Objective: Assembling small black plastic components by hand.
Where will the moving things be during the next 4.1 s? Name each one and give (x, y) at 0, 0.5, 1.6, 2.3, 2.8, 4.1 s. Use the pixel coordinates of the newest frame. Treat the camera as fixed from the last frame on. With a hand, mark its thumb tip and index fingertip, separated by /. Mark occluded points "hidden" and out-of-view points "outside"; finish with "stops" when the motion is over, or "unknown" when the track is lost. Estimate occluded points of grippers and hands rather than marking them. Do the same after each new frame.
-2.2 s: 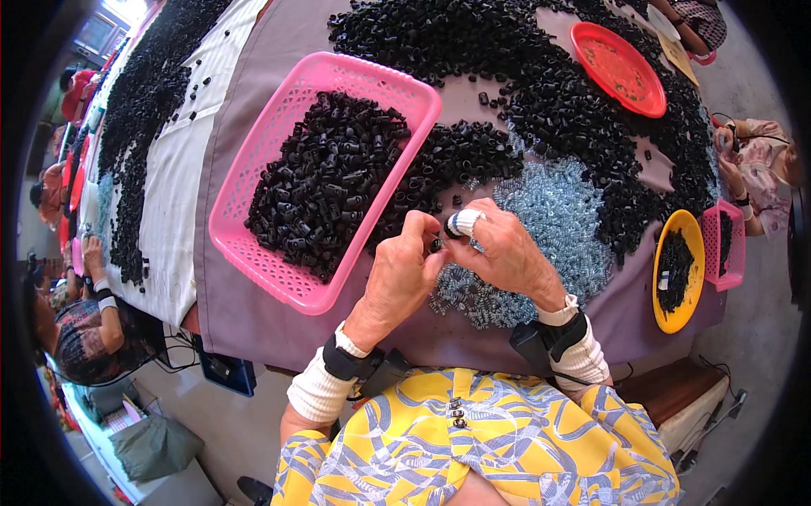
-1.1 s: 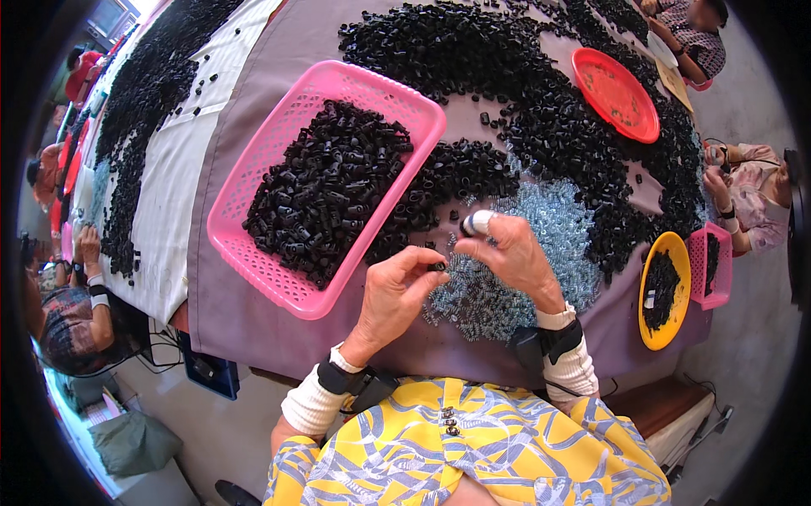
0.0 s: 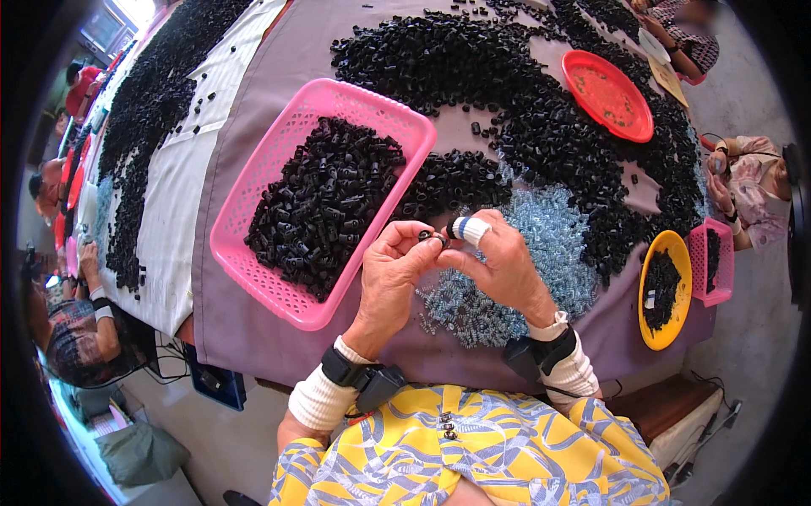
left hand: (433, 242)/(429, 231) (427, 238)/(429, 227) (438, 238)/(437, 215) (435, 240)/(433, 217) stops
right hand: (448, 257)/(455, 240) (443, 252)/(452, 235) (457, 227)/(466, 218) (448, 234)/(453, 220) (451, 233)/(452, 218) (449, 241)/(454, 233)

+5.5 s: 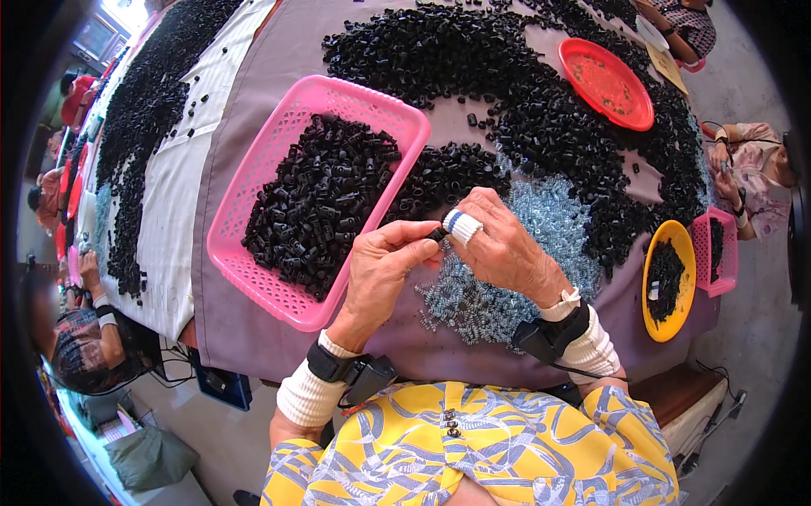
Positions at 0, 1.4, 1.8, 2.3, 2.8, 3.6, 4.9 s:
left hand: (431, 244)/(436, 224) (435, 241)/(438, 221) (430, 236)/(434, 219) (423, 220)/(436, 219) (426, 226)/(451, 235) (418, 226)/(437, 233) (425, 250)/(422, 230)
right hand: (455, 242)/(454, 229) (454, 239)/(459, 234) (448, 238)/(453, 232) (438, 239)/(452, 219) (438, 243)/(450, 224) (433, 245)/(445, 222) (445, 243)/(447, 219)

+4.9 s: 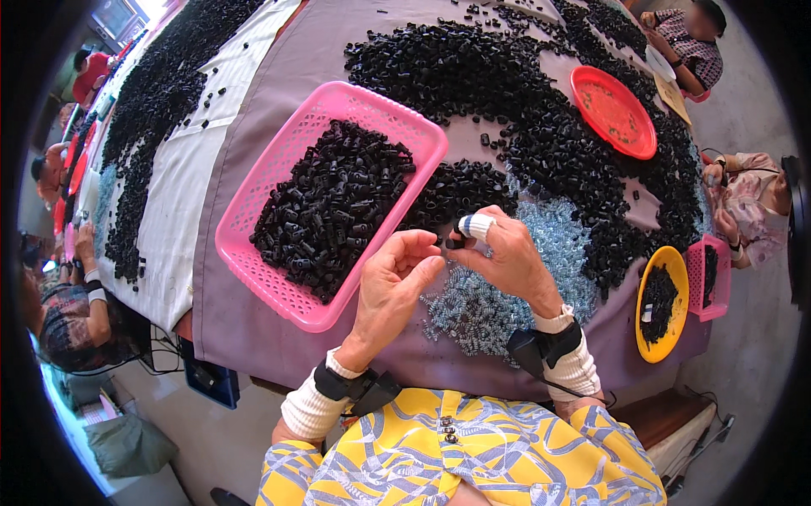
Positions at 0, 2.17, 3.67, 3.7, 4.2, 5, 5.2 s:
small metal spring: hidden (450, 260) (457, 246) (457, 245) (458, 242) (455, 243) (445, 234)
left hand: (436, 260)/(433, 242) (448, 264)/(449, 253) (450, 248)/(451, 246) (451, 247)/(451, 245) (449, 238)/(450, 241) (442, 237)/(446, 247) (433, 230)/(443, 244)
right hand: (454, 255)/(458, 233) (462, 259)/(466, 252) (461, 248)/(471, 251) (462, 249)/(472, 250) (464, 247)/(473, 248) (468, 249)/(467, 240) (472, 241)/(474, 229)

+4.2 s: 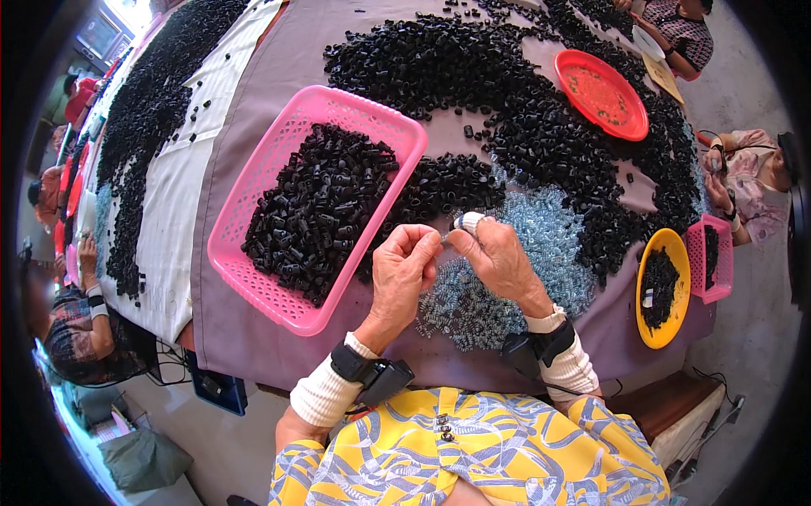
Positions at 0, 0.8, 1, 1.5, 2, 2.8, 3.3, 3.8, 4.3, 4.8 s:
black plastic cylindrical shell: hidden hidden (418, 274) (422, 266) (427, 258) (424, 291) (394, 267) (401, 252) (416, 240) (424, 230)
small black plastic insert: hidden hidden hidden hidden hidden hidden (412, 264) (434, 244) (427, 242) hidden
left hand: (434, 234)/(436, 238) (427, 234)/(433, 243) (418, 227)/(430, 240) (418, 250)/(425, 234) (425, 261)/(429, 239) (424, 298)/(425, 283) (398, 276)/(394, 254) (408, 258)/(405, 244) (426, 248)/(420, 232) (430, 242)/(427, 222)
right hand: (450, 243)/(460, 242) (455, 244)/(453, 235) (459, 236)/(460, 224) (449, 248)/(450, 239) (438, 260)/(440, 252) (435, 295)/(439, 282) (429, 254)/(426, 247) (437, 254)/(436, 238) (440, 249)/(441, 231) (453, 243)/(454, 232)

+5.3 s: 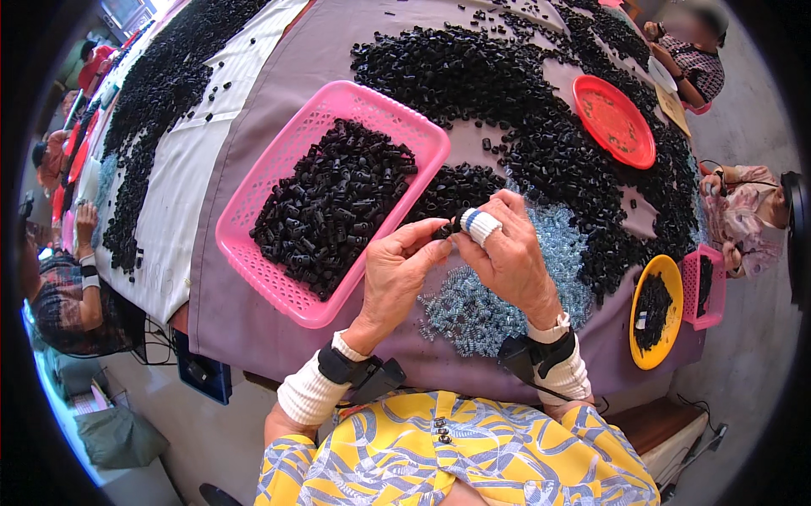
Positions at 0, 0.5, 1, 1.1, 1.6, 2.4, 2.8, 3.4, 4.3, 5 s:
black plastic cylindrical shell: (441, 233) (441, 232) (443, 235) (441, 234) (446, 238) (443, 234) (443, 229) (450, 233) (447, 246) (335, 214)
left hand: (446, 244)/(446, 220) (440, 245)/(442, 221) (440, 245)/(444, 223) (440, 244)/(443, 223) (438, 249)/(447, 230) (434, 246)/(439, 225) (436, 239)/(440, 222) (437, 231)/(453, 240) (427, 234)/(447, 240) (340, 217)/(335, 208)
right hand: (458, 238)/(466, 228) (461, 241)/(465, 228) (462, 245)/(465, 236) (461, 245)/(464, 237) (462, 249)/(467, 243) (460, 247)/(461, 241) (455, 240)/(460, 237) (448, 246)/(462, 229) (442, 257)/(455, 240) (449, 246)/(453, 237)

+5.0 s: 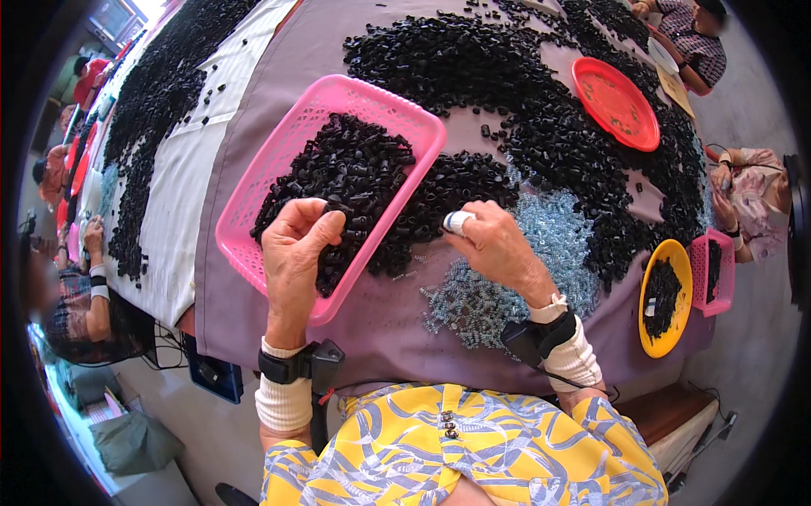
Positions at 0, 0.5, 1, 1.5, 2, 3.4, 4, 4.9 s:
black plastic cylindrical shell: hidden hidden (439, 238) (431, 231) (430, 237) (425, 232) (402, 223) (437, 231)
left hand: (336, 213)/(331, 204) (352, 231)/(347, 214) (419, 242)/(419, 229) (415, 233)/(423, 220) (420, 242)/(427, 227) (424, 238)/(428, 221) (397, 231)/(400, 216) (434, 238)/(435, 223)
right hand: (450, 236)/(454, 227) (438, 239)/(442, 228) (448, 245)/(449, 232) (480, 215)/(482, 210) (461, 229)/(462, 227) (430, 228)/(443, 224) (442, 235)/(448, 227) (445, 252)/(460, 239)

